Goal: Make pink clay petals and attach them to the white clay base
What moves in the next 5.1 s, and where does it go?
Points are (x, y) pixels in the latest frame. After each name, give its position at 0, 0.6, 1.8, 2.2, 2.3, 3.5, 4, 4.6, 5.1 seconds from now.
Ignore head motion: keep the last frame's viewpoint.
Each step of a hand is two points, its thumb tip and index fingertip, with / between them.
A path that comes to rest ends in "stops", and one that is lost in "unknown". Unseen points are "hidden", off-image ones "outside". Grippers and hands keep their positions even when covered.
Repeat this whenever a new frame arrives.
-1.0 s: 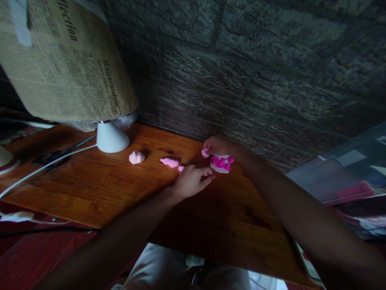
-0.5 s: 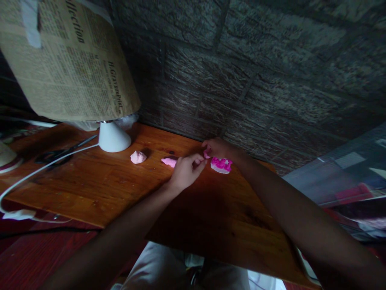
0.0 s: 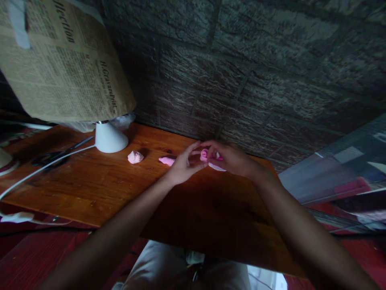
pink clay rose: (204, 155) (217, 175) (216, 173) (216, 173) (216, 174) (216, 173) (203, 153) (205, 152) (207, 153)
left hand: (207, 165)/(204, 144) (217, 181)/(220, 164) (215, 181)/(220, 164) (213, 181)/(220, 165) (213, 181)/(220, 166) (213, 180)/(219, 167) (201, 160)/(206, 149) (204, 157)/(206, 153) (207, 159)/(209, 155)
right hand: (207, 159)/(199, 149) (219, 179)/(217, 171) (223, 177)/(217, 173) (219, 180)/(217, 173) (220, 180)/(217, 174) (218, 181)/(219, 173) (217, 183)/(217, 180) (212, 187)/(212, 186) (212, 187)/(212, 185)

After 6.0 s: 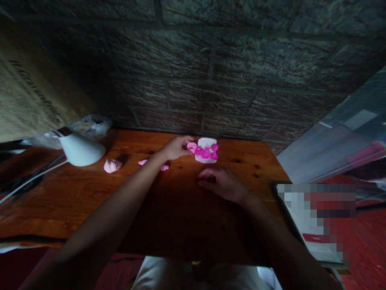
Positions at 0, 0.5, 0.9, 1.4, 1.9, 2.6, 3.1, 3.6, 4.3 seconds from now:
small pink clay lump: (164, 168) (164, 168) (164, 168) (192, 169) (196, 172) stops
left hand: (192, 153)/(195, 143) (192, 154)/(194, 141) (173, 163)/(172, 159) (190, 174)/(193, 174) (198, 178)/(201, 174) (198, 175)/(199, 170) (198, 171)/(197, 177) (199, 169)/(194, 179) (196, 169)/(189, 181)
right hand: (199, 184)/(199, 182) (199, 183)/(198, 182) (199, 184)/(198, 182) (198, 176)/(196, 170) (197, 173)/(196, 174) (198, 172)/(195, 167) (197, 174)/(192, 171) (198, 172)/(193, 173) (195, 176)/(190, 173)

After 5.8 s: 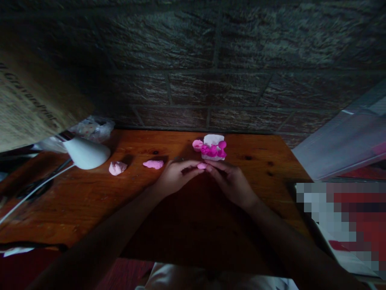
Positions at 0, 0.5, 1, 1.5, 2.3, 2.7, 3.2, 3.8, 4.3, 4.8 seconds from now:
small pink clay lump: (202, 166) (201, 169) (201, 170) (199, 164) (155, 176) (151, 172) stops
pink clay petal piece: hidden hidden hidden (214, 162) (201, 174) (196, 178) (195, 175) (199, 169) (193, 169) (209, 163)
left hand: (203, 170)/(205, 167) (204, 172)/(205, 169) (205, 173)/(207, 171) (202, 166)/(204, 165) (156, 181)/(161, 175) (140, 173)/(140, 168) (155, 172)/(155, 169) (198, 169)/(200, 169) (197, 165)/(196, 173) (212, 161)/(214, 164)
right hand: (207, 169)/(199, 163) (206, 170)/(200, 169) (207, 172)/(201, 174) (217, 161)/(213, 162) (200, 177)/(194, 175) (197, 178)/(191, 183) (195, 179)/(190, 172) (197, 174)/(198, 170) (201, 171)/(200, 165) (212, 166)/(209, 160)

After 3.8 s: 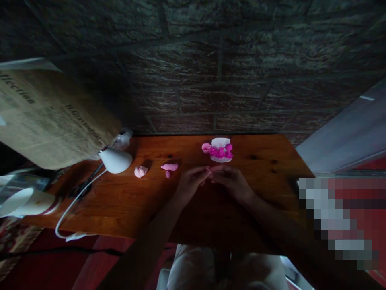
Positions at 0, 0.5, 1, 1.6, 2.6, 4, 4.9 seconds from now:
pink clay petal piece: (210, 171) (206, 171) (219, 165) (219, 163) (210, 156) (217, 165) (213, 161)
left hand: (210, 171)/(210, 170) (209, 169)/(208, 174) (221, 164)/(222, 166) (222, 162)/(223, 169) (210, 154)/(210, 159) (220, 166)/(217, 162) (216, 162)/(214, 157)
right hand: (209, 176)/(209, 172) (212, 173)/(210, 168) (221, 168)/(218, 163) (219, 170)/(216, 163) (223, 165)/(221, 161) (216, 171)/(214, 164) (222, 164)/(219, 161)

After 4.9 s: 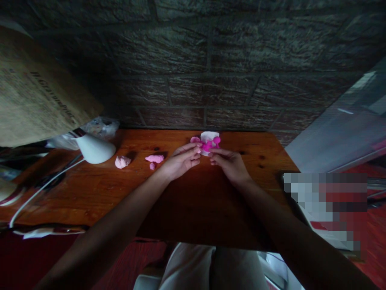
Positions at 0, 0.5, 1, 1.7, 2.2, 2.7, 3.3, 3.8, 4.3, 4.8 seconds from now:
pink clay petal piece: (199, 150) (197, 146) (198, 149) (199, 149) (204, 156) (204, 158) (203, 155) (201, 154) (201, 155) (202, 158)
left hand: (201, 150)/(201, 146) (199, 148)/(197, 147) (200, 150)/(200, 150) (199, 149)/(201, 149) (204, 154)/(205, 158) stops
right hand: (208, 154)/(206, 151) (199, 167)/(199, 165) (198, 174)/(197, 169) (201, 171)/(198, 166) (201, 160)/(197, 159) (200, 161)/(199, 162) (201, 159)/(198, 161) (201, 157)/(197, 161) (201, 158)/(198, 162) (202, 159)/(201, 162)

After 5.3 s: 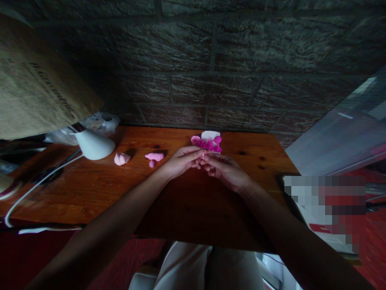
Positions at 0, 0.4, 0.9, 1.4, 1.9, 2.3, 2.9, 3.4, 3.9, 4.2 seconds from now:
pink clay petal piece: (203, 155) (205, 154) (207, 154) (205, 155) (196, 143) (195, 141) (197, 144) (195, 145) (195, 145) (193, 143)
left hand: (205, 153)/(208, 153) (206, 154)/(207, 154) (205, 157)/(208, 157) (204, 161)/(205, 162) (198, 144)/(201, 140) (196, 141)/(198, 137) (198, 145)/(198, 145) (198, 144)/(197, 147) (198, 145)/(198, 142) (195, 141)/(196, 140)
right hand: (203, 157)/(200, 158) (203, 157)/(200, 160) (209, 159)/(203, 158) (208, 158)/(204, 159) (205, 160)/(200, 158) (198, 168)/(194, 169) (202, 165)/(198, 166) (201, 163)/(199, 165) (204, 161)/(202, 159) (204, 160)/(202, 158)

